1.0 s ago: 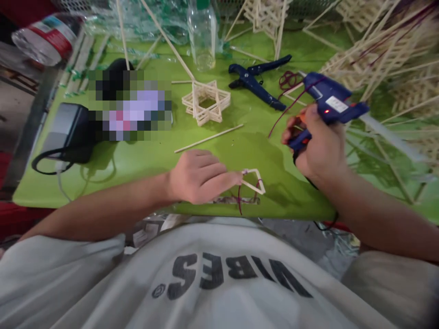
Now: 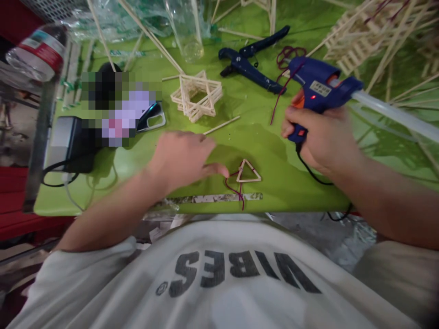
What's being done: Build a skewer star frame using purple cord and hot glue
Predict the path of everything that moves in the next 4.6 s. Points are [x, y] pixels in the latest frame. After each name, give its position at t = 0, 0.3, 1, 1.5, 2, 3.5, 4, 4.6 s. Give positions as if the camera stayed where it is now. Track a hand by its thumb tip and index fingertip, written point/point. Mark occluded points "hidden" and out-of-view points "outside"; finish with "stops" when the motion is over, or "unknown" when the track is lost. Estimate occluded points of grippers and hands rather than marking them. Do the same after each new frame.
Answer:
blue hot glue gun: [319, 87] [323, 82] [304, 127] [295, 132] [358, 87] [325, 99] [336, 80] [284, 101]
short piece of purple cord: [283, 90] [282, 87] [267, 109] [262, 113] [298, 90] [243, 132] [212, 143] [191, 136]
left hand: [224, 170]/[195, 161] [234, 176]/[229, 173] [238, 178]/[236, 182] [243, 179]/[239, 185] [230, 174]/[243, 174] [226, 141]/[203, 138] [221, 152]/[242, 134] [216, 151]/[234, 152]
right hand: [277, 111]/[295, 104] [275, 114]/[295, 100] [251, 198]/[269, 148] [247, 198]/[263, 145] [279, 139]/[318, 111] [299, 120]/[292, 121] [297, 99]/[303, 103] [274, 113]/[274, 112]

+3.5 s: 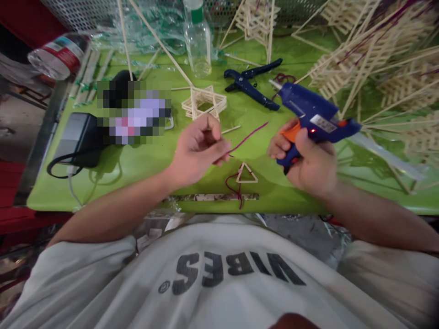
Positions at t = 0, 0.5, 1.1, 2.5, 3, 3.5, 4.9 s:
blue hot glue gun: [312, 114] [320, 102] [280, 115] [269, 124] stops
short piece of purple cord: [247, 137] [218, 146] [200, 138] stops
left hand: [234, 142]/[213, 139] [225, 154]/[246, 139] [222, 153]/[239, 153] [233, 163]/[241, 170] [232, 164]/[240, 172] [228, 163]/[246, 171] [227, 162]/[252, 169]
right hand: [293, 128]/[287, 130] [291, 113]/[296, 117] [272, 125]/[271, 124] [257, 178]/[253, 179] [261, 174]/[258, 181] [262, 171]/[260, 178] [274, 173]/[277, 178]

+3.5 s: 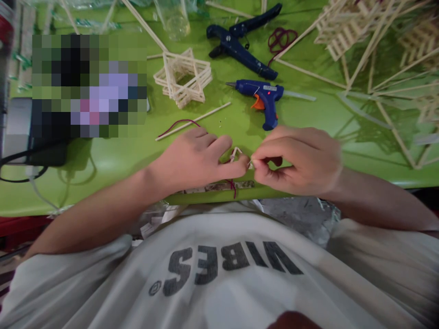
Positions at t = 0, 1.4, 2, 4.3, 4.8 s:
left hand: [217, 149]/[238, 158] [215, 148]/[245, 155] [223, 155]/[232, 162] [223, 158]/[239, 154] [229, 168]/[223, 167]
right hand: [256, 158]/[254, 166] [270, 160]/[274, 165] [249, 164]/[248, 170] [299, 120]/[284, 108] [257, 112]/[277, 118]

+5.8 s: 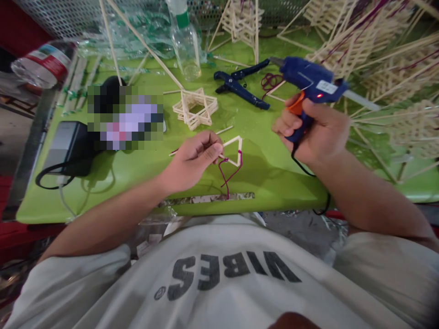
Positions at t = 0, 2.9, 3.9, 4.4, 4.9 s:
blue hot glue gun: [312, 84] hidden [286, 154] hidden hidden
small skewer triangle with purple cord: [233, 152] [225, 132] stops
left hand: [226, 145]/[219, 156] [223, 139]/[213, 146] [222, 142]/[214, 146] [223, 144]/[213, 144] [219, 139]/[212, 137]

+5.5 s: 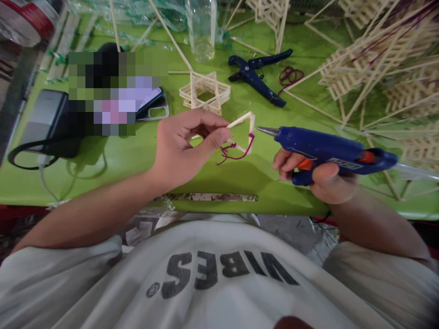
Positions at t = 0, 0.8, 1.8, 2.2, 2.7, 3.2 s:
blue hot glue gun: [324, 151] [319, 153] [314, 148] [324, 144] [326, 145] [322, 143]
small skewer triangle with purple cord: [242, 132] [238, 130] [238, 126] stops
right hand: [325, 174]/[284, 172] [312, 175]/[280, 169] [305, 165]/[277, 166] [319, 161]/[282, 162] [323, 163]/[283, 162] [321, 159]/[285, 167]

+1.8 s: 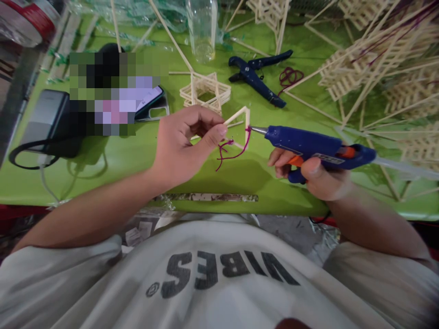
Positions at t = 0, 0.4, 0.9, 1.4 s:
blue hot glue gun: [314, 148] [324, 144] [326, 145] [322, 143]
left hand: [233, 130]/[224, 131] [237, 143]/[226, 134] [235, 137]/[228, 135] [234, 138]/[224, 127]
right hand: [305, 165]/[277, 166] [319, 161]/[282, 162] [323, 163]/[284, 162] [321, 158]/[285, 167]

